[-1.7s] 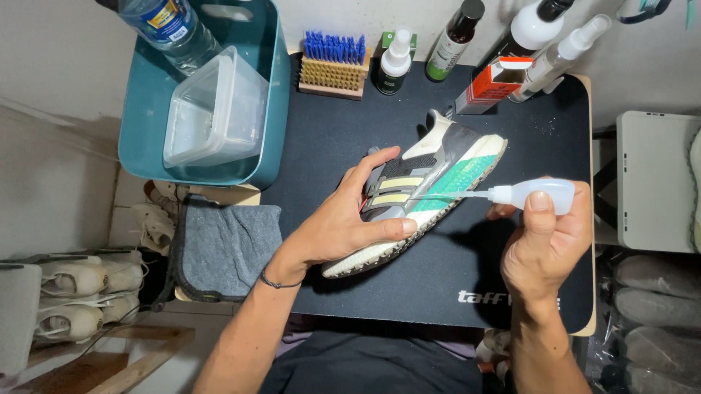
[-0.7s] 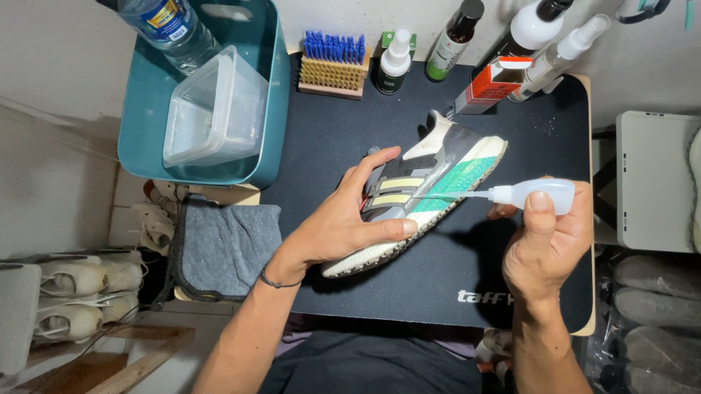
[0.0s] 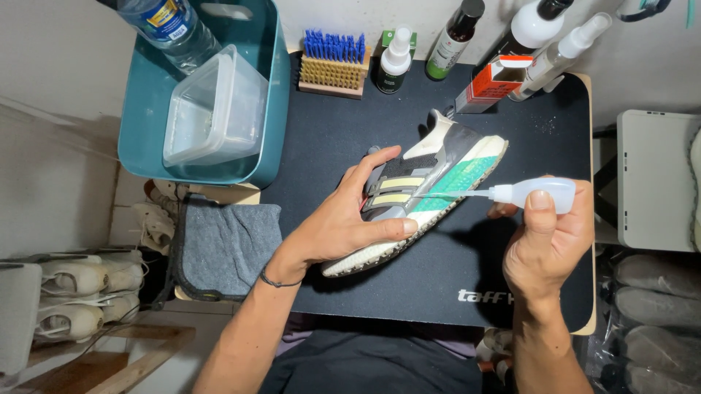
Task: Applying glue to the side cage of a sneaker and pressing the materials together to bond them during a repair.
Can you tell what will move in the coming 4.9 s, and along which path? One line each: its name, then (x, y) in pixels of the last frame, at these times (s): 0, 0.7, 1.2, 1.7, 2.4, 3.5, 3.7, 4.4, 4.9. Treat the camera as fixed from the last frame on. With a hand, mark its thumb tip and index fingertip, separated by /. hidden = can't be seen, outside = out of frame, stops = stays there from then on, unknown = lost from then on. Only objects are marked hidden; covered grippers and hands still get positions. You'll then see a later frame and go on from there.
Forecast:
small translucent glue bottle with long nozzle: (538, 195) (538, 195) (538, 194) (535, 196) (538, 193) (550, 198) (542, 206) stops
left hand: (412, 228)/(400, 150) (412, 229)/(400, 149) (412, 229)/(400, 149) (412, 229)/(400, 149) (411, 230)/(399, 150) (413, 232)/(400, 151) (415, 236)/(403, 151) (422, 239)/(406, 153) (421, 239)/(406, 153)
right hand: (539, 190)/(538, 194) (541, 190)/(538, 194) (539, 190)/(540, 194) (539, 191)/(536, 195) (541, 188)/(538, 192) (553, 190)/(546, 198) (544, 201)/(538, 207) stops

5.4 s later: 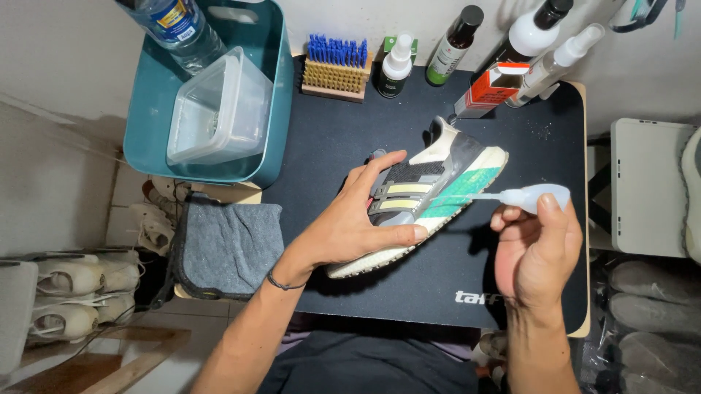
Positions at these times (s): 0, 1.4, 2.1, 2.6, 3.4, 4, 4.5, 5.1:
small translucent glue bottle with long nozzle: (538, 198) (526, 144) stops
left hand: (421, 236)/(406, 154) (423, 238)/(408, 150) (422, 237)/(400, 152) (420, 230)/(403, 186) (404, 203)/(397, 213) (408, 217)/(397, 218) stops
right hand: (542, 197)/(528, 200) (514, 149)/(532, 143) (455, 210)/(448, 183) (460, 213)/(450, 167) (441, 217)/(440, 169) (433, 220)/(431, 180) (433, 220)/(433, 181) (431, 220)/(431, 187)

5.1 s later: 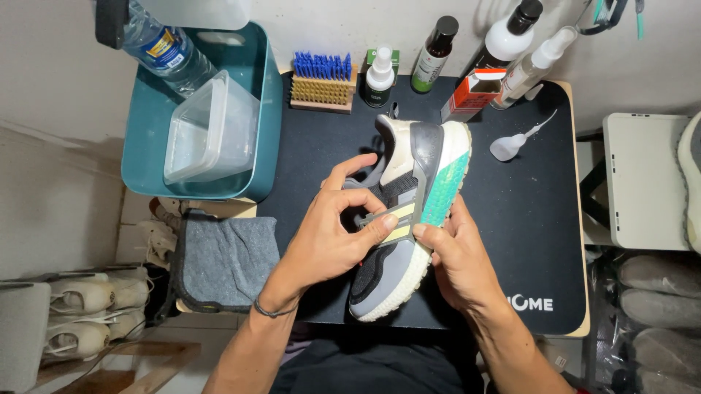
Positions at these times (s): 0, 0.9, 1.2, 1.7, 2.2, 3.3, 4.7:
grey and black sneaker with green and white sole: (410, 214) (408, 191) (408, 182) (411, 186) (431, 199) (432, 201) (421, 193)
left hand: (393, 220)/(384, 228) (396, 180)/(389, 191) (399, 168)/(389, 177) (399, 161)/(384, 158) (428, 206)/(426, 196) (429, 210)/(447, 186) (414, 198)/(429, 164)
right hand: (416, 226)/(416, 194) (417, 195)/(399, 180) (420, 186)/(401, 166) (416, 194)/(409, 167) (429, 195)/(428, 167) (427, 198)/(435, 167) (419, 184)/(422, 162)

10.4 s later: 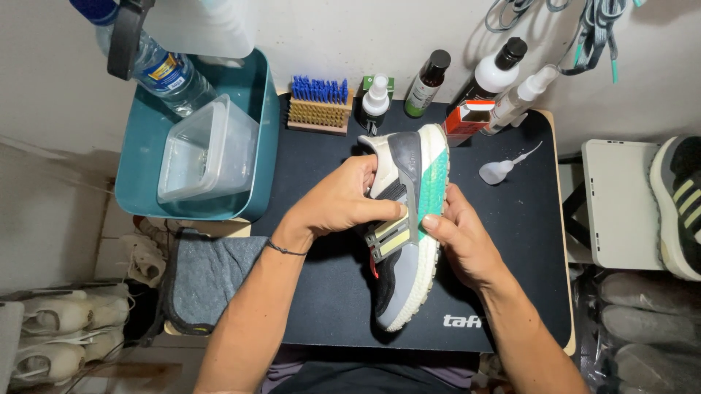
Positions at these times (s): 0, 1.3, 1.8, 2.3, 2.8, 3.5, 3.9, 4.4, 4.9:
left hand: (414, 212)/(416, 186) (409, 242)/(420, 184) (416, 239)/(424, 191) (416, 239)/(429, 188) (413, 244)/(426, 192) (408, 240)/(418, 198) (408, 240)/(418, 200) (407, 238)/(417, 196) (404, 190)/(400, 160)
right hand: (417, 216)/(414, 189) (420, 215)/(413, 188) (412, 227)/(412, 196) (414, 229)/(414, 201) (416, 223)/(415, 194) (423, 228)/(422, 186) (423, 226)/(420, 185) (423, 224)/(417, 185) (426, 223)/(419, 204)

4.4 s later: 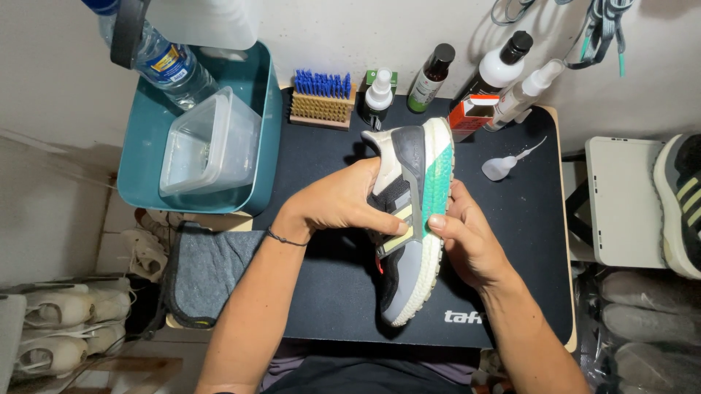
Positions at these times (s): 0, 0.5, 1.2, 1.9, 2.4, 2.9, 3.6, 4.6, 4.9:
left hand: (409, 232)/(419, 190) (406, 184)/(403, 154) (378, 204)/(370, 195) (360, 210)/(363, 207) (362, 210)/(371, 213) (365, 210)/(372, 224) (389, 227)/(379, 195) (370, 213)/(362, 184) (360, 210)/(354, 183)
right hand: (425, 218)/(419, 179) (428, 216)/(421, 198) (434, 214)/(442, 208) (425, 221)/(429, 203) (429, 222)/(429, 209) (431, 226)/(434, 214) (428, 226)/(421, 204) stops

